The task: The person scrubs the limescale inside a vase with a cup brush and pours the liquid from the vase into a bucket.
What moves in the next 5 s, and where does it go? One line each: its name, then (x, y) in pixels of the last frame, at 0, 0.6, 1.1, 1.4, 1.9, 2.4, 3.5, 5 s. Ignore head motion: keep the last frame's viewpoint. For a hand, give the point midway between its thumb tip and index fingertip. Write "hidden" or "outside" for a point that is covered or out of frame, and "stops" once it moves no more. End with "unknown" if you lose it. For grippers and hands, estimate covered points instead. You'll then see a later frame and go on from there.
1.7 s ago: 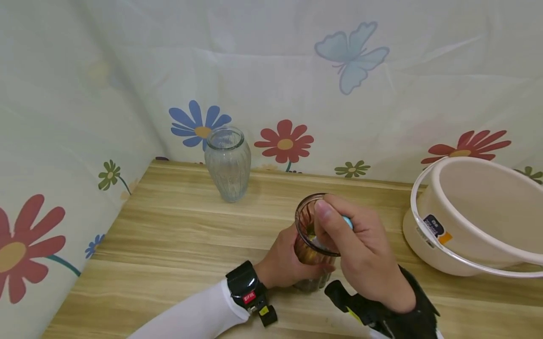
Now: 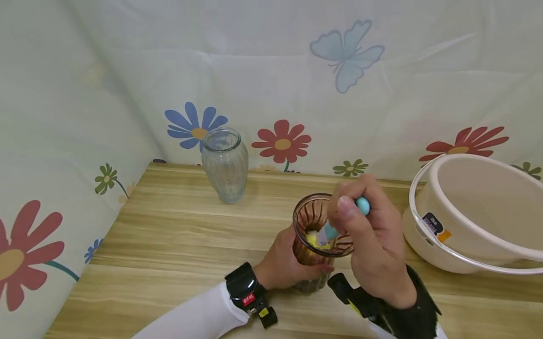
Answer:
yellow sponge cup brush with teal handle: hidden (317, 238) (317, 236) (318, 237) (329, 232) (328, 238) (318, 241) (320, 241)

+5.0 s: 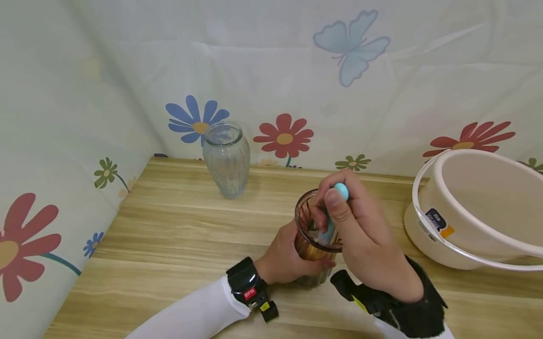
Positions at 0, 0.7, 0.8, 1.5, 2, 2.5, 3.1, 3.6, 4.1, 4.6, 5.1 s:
right hand: (326, 196) (318, 202) (320, 201) (363, 188) (371, 190) (332, 196) (325, 201) (353, 195) (384, 198) (357, 198) (345, 193)

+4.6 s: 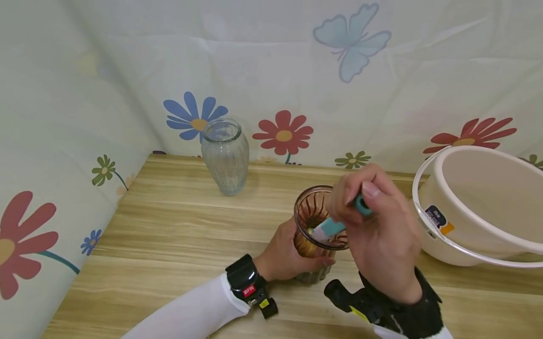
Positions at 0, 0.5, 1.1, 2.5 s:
right hand: (359, 194) (347, 190) (323, 207) (362, 201)

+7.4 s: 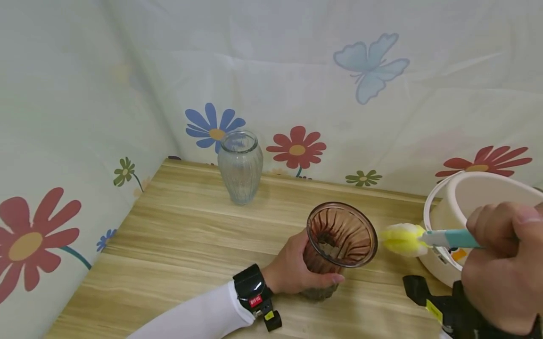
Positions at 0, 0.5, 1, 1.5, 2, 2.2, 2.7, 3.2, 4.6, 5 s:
yellow sponge cup brush with teal handle: (434, 238) (405, 222) (399, 215) (396, 206) (391, 209) (390, 209) (388, 218) (398, 237) (389, 259) (389, 259)
right hand: (498, 223) (448, 203) (438, 198) (432, 194) (419, 190) (415, 190) (416, 210) (426, 243) (411, 297) (412, 301)

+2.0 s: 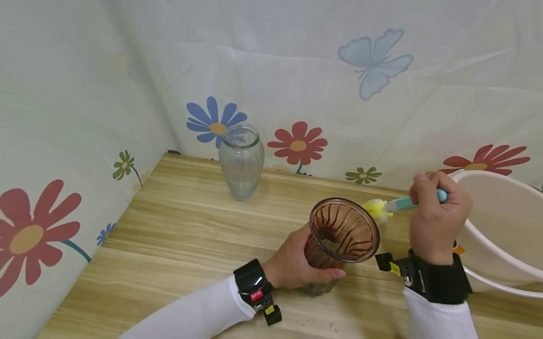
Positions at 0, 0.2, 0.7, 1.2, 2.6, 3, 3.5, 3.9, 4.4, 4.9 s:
yellow sponge cup brush with teal handle: (393, 206) (392, 206) (390, 215) (399, 234) (388, 256) (388, 255) (385, 260) stops
right hand: (420, 188) (417, 188) (417, 208) (426, 240) (409, 293) (409, 296) (409, 300) (404, 296) (396, 284) (358, 270)

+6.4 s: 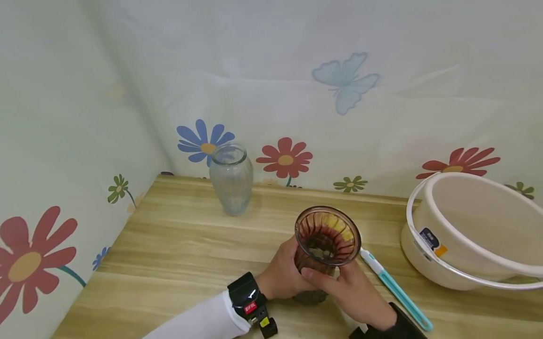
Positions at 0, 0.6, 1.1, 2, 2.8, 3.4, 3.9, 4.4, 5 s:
pink ribbed glass vase: (319, 256) (319, 257) (318, 257) (319, 256) (338, 244) (393, 217) (413, 203) (431, 195) (442, 193)
left hand: (328, 254) (328, 255) (332, 256) (330, 248) (334, 246) (343, 247) (347, 222) (354, 208) (366, 199)
right hand: (312, 245) (312, 247) (308, 261) (305, 269) (323, 247) (369, 217) (391, 198) (407, 185) (433, 176)

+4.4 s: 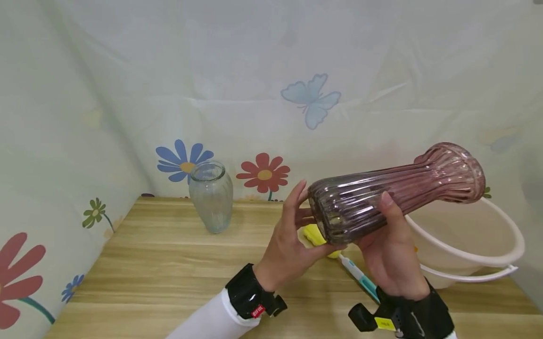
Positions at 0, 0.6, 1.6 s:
left hand: (327, 213) (337, 203) (347, 195)
right hand: (372, 187) (394, 178) (402, 173)

